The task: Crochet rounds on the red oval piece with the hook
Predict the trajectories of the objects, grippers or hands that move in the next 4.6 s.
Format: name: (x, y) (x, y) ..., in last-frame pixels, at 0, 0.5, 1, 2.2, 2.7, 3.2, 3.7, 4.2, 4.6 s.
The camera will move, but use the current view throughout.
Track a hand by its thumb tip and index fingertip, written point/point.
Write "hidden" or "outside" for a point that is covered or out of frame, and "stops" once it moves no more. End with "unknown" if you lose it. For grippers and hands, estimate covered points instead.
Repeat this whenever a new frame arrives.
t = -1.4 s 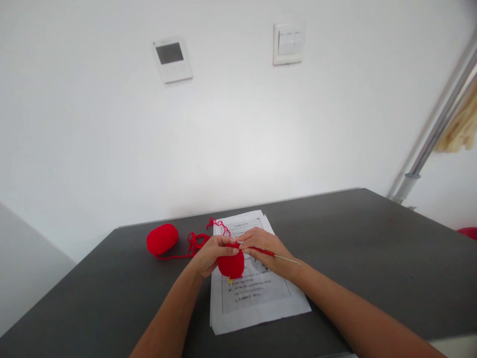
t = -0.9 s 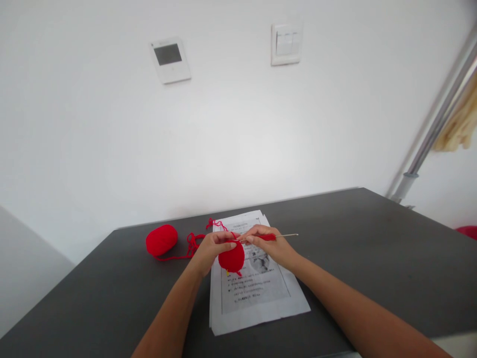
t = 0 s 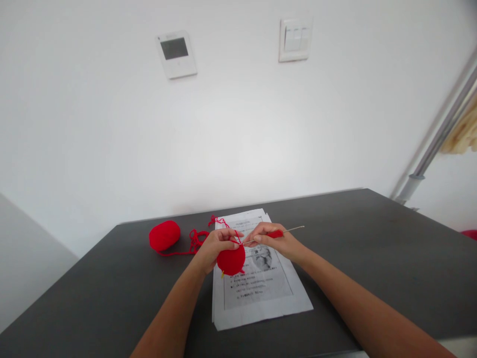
red oval crochet piece: (231, 259) (233, 258) (238, 258) (235, 245) (234, 253) (232, 249) (238, 262) (242, 252) (234, 262)
red-handled crochet hook: (274, 234) (275, 239) (266, 252) (267, 242) (273, 235) (272, 243) (271, 252) (261, 257) (269, 249)
left hand: (239, 248)/(242, 236) (241, 246)/(243, 236) (246, 247)/(245, 235) (238, 237)/(239, 225) (240, 243)/(242, 233) (240, 241)/(241, 232) (247, 250)/(249, 229) (251, 238)/(246, 222) (245, 249)/(249, 234)
right hand: (254, 238)/(251, 241) (253, 242)/(250, 247) (249, 248)/(247, 254) (250, 239)/(246, 243) (252, 237)/(249, 238) (249, 240)/(241, 240) (249, 250)/(242, 250) (247, 243)/(246, 243) (247, 249)/(245, 248)

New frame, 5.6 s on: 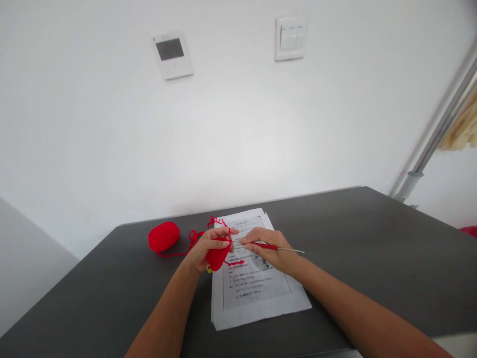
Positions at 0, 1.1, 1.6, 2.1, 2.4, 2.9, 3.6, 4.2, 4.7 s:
red oval crochet piece: (218, 255) (216, 257) (218, 258) (218, 258) (217, 257) (229, 255) (233, 252) (239, 244) (249, 237)
red-handled crochet hook: (270, 247) (271, 246) (270, 239) (269, 237) (270, 238) (271, 230) (271, 232) hidden hidden
left hand: (230, 245)/(237, 231) (226, 248)/(237, 236) (227, 251)/(236, 238) (227, 250)/(238, 237) (228, 248)/(238, 238) (238, 247)/(236, 244) (237, 238)/(231, 241) (240, 232)/(237, 238) (220, 223)/(219, 219)
right hand: (246, 247)/(242, 247) (247, 249)/(244, 249) (247, 243)/(247, 245) (249, 239)/(249, 242) (249, 243)/(248, 244) (254, 228)/(254, 234) (251, 226)/(251, 236) (251, 231)/(247, 233) (252, 228)/(259, 239)

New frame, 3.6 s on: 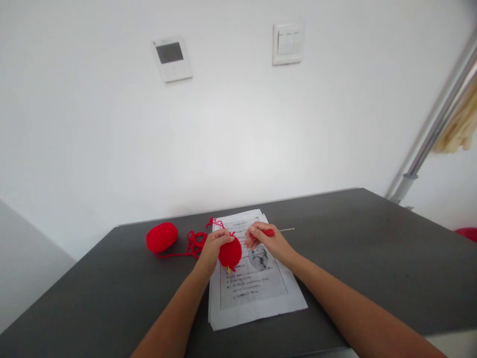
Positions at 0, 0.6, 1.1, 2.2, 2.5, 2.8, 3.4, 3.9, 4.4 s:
red oval crochet piece: (230, 253) (237, 245) (247, 238) (232, 233) stops
left hand: (235, 238)/(228, 242) (238, 233)/(235, 239) (218, 224)/(217, 220) (238, 229)/(237, 236) (239, 231)/(238, 241) stops
right hand: (248, 227)/(248, 237) (249, 232)/(244, 234) (250, 229)/(256, 240) (242, 240)/(245, 246) (243, 239)/(246, 246) stops

